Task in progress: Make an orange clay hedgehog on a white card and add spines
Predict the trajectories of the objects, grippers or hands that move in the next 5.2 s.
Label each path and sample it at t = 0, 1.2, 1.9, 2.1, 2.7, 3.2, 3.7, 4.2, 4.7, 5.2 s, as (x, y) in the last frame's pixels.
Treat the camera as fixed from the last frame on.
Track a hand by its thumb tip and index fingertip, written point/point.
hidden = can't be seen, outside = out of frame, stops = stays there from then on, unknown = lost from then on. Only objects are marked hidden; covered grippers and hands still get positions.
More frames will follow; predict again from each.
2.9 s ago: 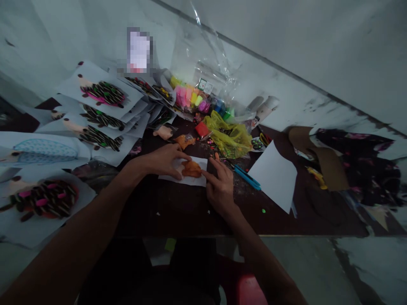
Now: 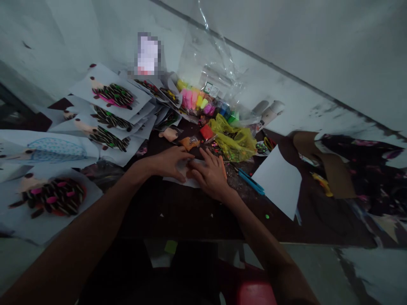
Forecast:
right hand: (192, 170)/(188, 163) (195, 172)/(187, 167) (196, 170)/(189, 164) (196, 170)/(189, 164) (197, 175)/(189, 170) (194, 180)/(187, 175) (193, 183)/(186, 178) (196, 180)/(189, 170) (193, 180)/(188, 173) (192, 182)/(187, 175)

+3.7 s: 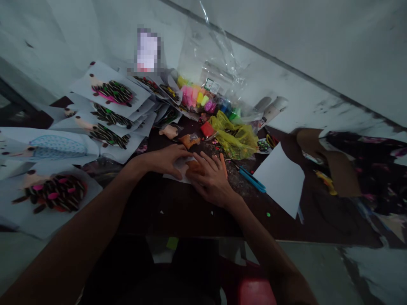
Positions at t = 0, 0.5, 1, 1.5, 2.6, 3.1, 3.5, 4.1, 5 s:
left hand: (181, 177)/(194, 159) (182, 178)/(194, 160) (181, 178)/(193, 159) (181, 177)/(193, 159) (181, 177)/(193, 159) (180, 176)/(194, 159) (181, 177)/(194, 160) (179, 175)/(194, 158) (184, 162)/(192, 156)
right hand: (193, 181)/(186, 176) (196, 177)/(189, 167) (193, 178)/(188, 171) (192, 179)/(188, 173) (190, 178)/(187, 169) (194, 175)/(189, 163) (192, 176)/(188, 164) (191, 184)/(188, 172) (198, 182)/(194, 170)

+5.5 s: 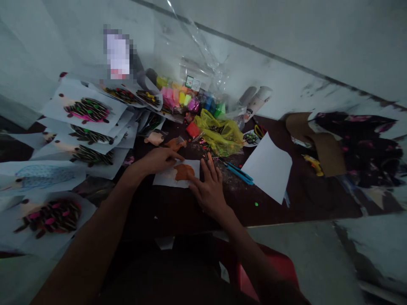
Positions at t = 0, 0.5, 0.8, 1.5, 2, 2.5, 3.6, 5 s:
left hand: (174, 160)/(182, 160) (176, 163)/(183, 160) (176, 164)/(183, 160) (169, 178)/(182, 160) (169, 178)/(182, 160) (173, 180)/(182, 160) stops
right hand: (191, 184)/(188, 174) (190, 189)/(185, 180) (186, 190)/(181, 180) (180, 188)/(176, 181) (183, 188)/(177, 175) (193, 183)/(190, 172) (187, 179)/(186, 165) (182, 178)/(182, 164)

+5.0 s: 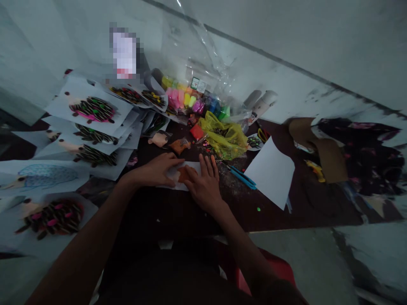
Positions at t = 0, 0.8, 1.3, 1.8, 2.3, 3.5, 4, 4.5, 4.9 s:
right hand: (185, 180)/(185, 166) (193, 179)/(191, 168) (194, 180)/(193, 168) (196, 188)/(194, 175) (192, 186)/(192, 172) (194, 190)/(193, 176) (186, 185)/(188, 170) (182, 181)/(182, 167) (182, 181)/(182, 168)

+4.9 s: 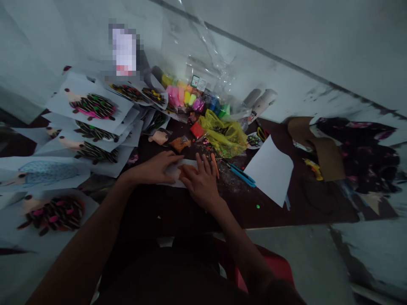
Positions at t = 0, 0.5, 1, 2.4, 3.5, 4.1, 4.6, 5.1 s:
left hand: (176, 178)/(185, 159) (170, 164)/(180, 156) (172, 163)/(182, 157) (180, 180)/(185, 160) (176, 148)/(181, 147) (181, 142)/(187, 133) (188, 147)/(188, 134) (186, 148)/(185, 145)
right hand: (183, 179)/(183, 166) (188, 185)/(187, 171) (189, 183)/(191, 169) (191, 192)/(189, 179) (199, 159)/(197, 161) (191, 143)/(186, 143) (192, 139)/(190, 145) (187, 145)/(181, 141)

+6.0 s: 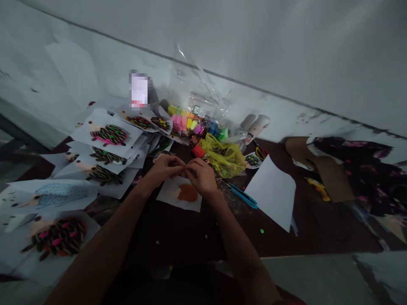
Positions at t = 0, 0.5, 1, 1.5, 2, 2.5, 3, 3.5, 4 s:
white card with orange clay hedgehog body: (181, 194) (181, 194) (181, 194) (181, 194) (177, 191) (170, 198) (180, 191) stops
small packet of orange clay: (178, 169) (169, 168) (179, 169) hidden hidden hidden hidden hidden hidden
left hand: (186, 168)/(184, 168) (171, 162)/(176, 161) (185, 166)/(189, 165) (184, 162)/(178, 169) (181, 170)/(176, 173) (176, 172)/(178, 172) (179, 174)/(179, 177) (176, 168)/(177, 169) (177, 176)/(183, 175)
right hand: (186, 169)/(182, 171) (195, 161)/(194, 165) (192, 163)/(190, 164) (198, 172)/(200, 178) (198, 188)/(201, 192) (201, 188)/(197, 190) (198, 175)/(195, 175) (205, 184)/(203, 185) (198, 190)/(194, 191)

